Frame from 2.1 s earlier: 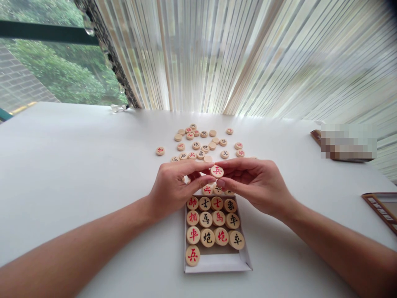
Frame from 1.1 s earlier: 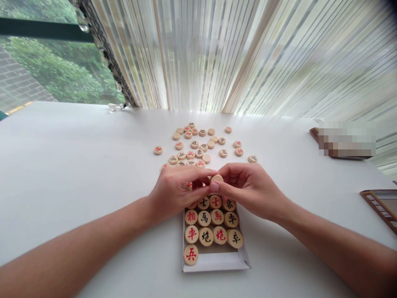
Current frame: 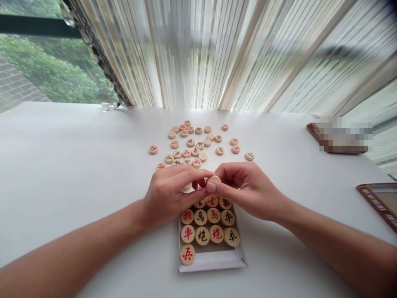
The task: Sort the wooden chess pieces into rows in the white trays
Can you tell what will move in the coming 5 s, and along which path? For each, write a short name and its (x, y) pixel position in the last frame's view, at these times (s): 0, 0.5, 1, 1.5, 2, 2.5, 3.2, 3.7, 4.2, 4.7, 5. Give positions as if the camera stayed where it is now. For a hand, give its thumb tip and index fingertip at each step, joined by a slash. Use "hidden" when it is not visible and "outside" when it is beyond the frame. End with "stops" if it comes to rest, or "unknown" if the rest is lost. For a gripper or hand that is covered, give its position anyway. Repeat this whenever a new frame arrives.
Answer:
wooden chess piece with red 兵: (214, 181) (212, 182) (210, 178) (216, 186) (198, 247) (190, 260) (198, 256) (196, 257) (188, 257) stops
left hand: (215, 189)/(215, 181) (217, 189)/(214, 180) (208, 179)/(210, 177) (204, 179)/(212, 179) (195, 170)/(206, 170) (195, 170)/(207, 170) (195, 170)/(207, 170) (195, 170)/(207, 171) (196, 170)/(207, 171) (195, 170)/(207, 172) (194, 168)/(206, 169)
right hand: (201, 195)/(215, 195) (205, 190)/(214, 196) (207, 184)/(206, 185) (216, 191)/(218, 190) (198, 255)/(208, 254) (187, 270)/(197, 262) (207, 255)/(205, 266) (204, 255)/(199, 261) (197, 262)/(191, 261) (194, 263)/(192, 261) (203, 249)/(201, 253)

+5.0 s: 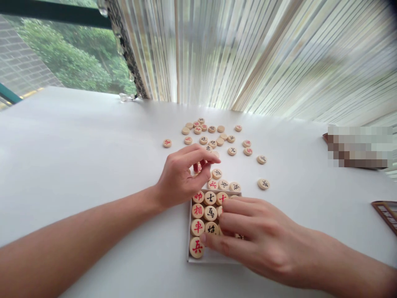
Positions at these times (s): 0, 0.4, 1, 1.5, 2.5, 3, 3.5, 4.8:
wooden chess piece with black 卒: (216, 174) (216, 174) (216, 174) (218, 173) (228, 165) (223, 167) (224, 168) (226, 165)
left hand: (208, 163)/(221, 165) (201, 154)/(211, 154) (204, 158)/(213, 158) (207, 160)/(216, 161) (215, 165)/(220, 161) (220, 171)/(223, 162) (221, 170)/(225, 167) (224, 172)/(228, 159)
right hand: (215, 240)/(211, 245) (236, 165)/(232, 171) (229, 172)/(225, 176) (218, 176)/(219, 173) (225, 171)/(220, 167) (221, 177)/(225, 168) (222, 175)/(223, 167) (227, 169)/(224, 160)

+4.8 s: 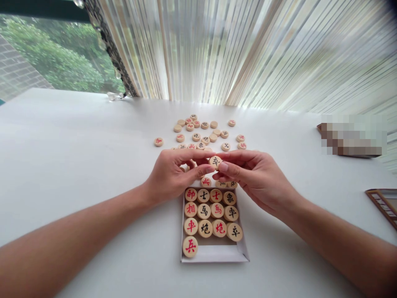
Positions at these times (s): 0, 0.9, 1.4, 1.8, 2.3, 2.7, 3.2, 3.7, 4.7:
wooden chess piece with black 卒: (215, 162) (218, 174) (220, 175) (217, 173) (217, 163) (216, 162) (218, 164) (216, 165) (218, 175)
left hand: (216, 169)/(219, 156) (221, 184)/(223, 173) (220, 183)/(222, 174) (220, 183)/(221, 171) (214, 173)/(221, 158) (213, 170)/(217, 157) (216, 171)/(216, 163) (214, 174)/(220, 158) (219, 183)/(221, 173)
right hand: (217, 166)/(215, 157) (210, 183)/(216, 179) (211, 190)/(218, 181) (212, 184)/(212, 175) (216, 177)/(217, 159) (218, 178)/(214, 156) (217, 173)/(210, 161) (216, 171)/(217, 180) (212, 175)/(219, 188)

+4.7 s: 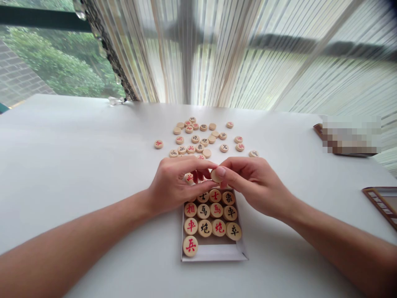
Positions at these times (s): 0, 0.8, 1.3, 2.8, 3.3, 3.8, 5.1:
wooden chess piece with black 卒: (216, 175) (220, 176) (217, 176) (219, 183) (222, 184) (212, 245) (206, 244)
left hand: (218, 183)/(219, 173) (215, 182)/(219, 176) (219, 183)/(220, 176) (216, 183)/(217, 185) (202, 168)/(214, 169) stops
right hand: (210, 176)/(218, 188) (204, 184)/(221, 191) (209, 178)/(223, 193) (220, 189)/(216, 188) (222, 192)/(224, 189) (222, 255)/(224, 253) (218, 251)/(224, 265)

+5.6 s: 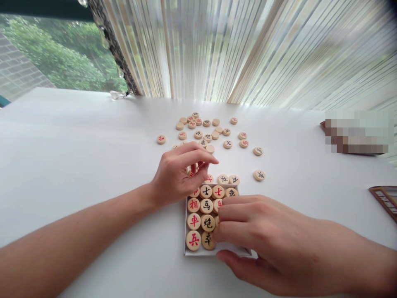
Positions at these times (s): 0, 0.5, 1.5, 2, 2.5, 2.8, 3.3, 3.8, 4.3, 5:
wooden chess piece with black 卒: (223, 179) (223, 179) (224, 173) (232, 159) (219, 172) (229, 174) (235, 201) (240, 205) (241, 206) (242, 198)
left hand: (206, 164)/(218, 167) (205, 164)/(217, 166) (205, 164)/(217, 167) (206, 166)/(218, 167) (219, 171)/(221, 167) (231, 174)/(234, 167) (235, 196)/(241, 185) (230, 204)/(247, 197) (228, 206)/(244, 196) (232, 209)/(243, 186)
right hand: (223, 250)/(222, 259) (231, 169)/(229, 171) (222, 178)/(222, 173) (226, 166)/(231, 161) (223, 175)/(214, 160) (231, 178)/(232, 161) (232, 196)/(233, 187) (231, 215)/(240, 203) (231, 220)/(237, 202) (237, 205)/(229, 183)

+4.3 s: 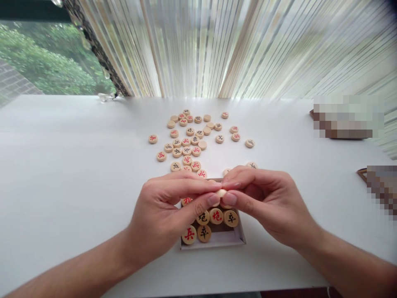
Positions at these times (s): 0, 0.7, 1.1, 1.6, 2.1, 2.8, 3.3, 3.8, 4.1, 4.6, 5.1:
wooden chess piece with black 卒: (221, 195) (220, 188) (222, 191) (229, 200) (228, 202) (225, 201) (223, 199) (219, 185) (218, 189) (218, 187) (219, 191)
left hand: (218, 198)/(230, 187) (222, 200)/(229, 177) (216, 202)/(231, 182) (225, 211)/(241, 195) (227, 216)/(237, 199) (225, 215)/(235, 191) (222, 212)/(228, 188) (216, 196)/(219, 176) (218, 196)/(214, 181) (217, 195)/(217, 180) (219, 203)/(224, 180)
right hand: (219, 211)/(224, 192) (224, 196)/(217, 175) (223, 217)/(218, 181) (217, 227)/(226, 205) (221, 229)/(229, 213) (225, 212)/(217, 196) (224, 205)/(217, 200) (219, 213)/(219, 182) (220, 215)/(221, 184) (219, 211)/(212, 181) (218, 196)/(212, 205)

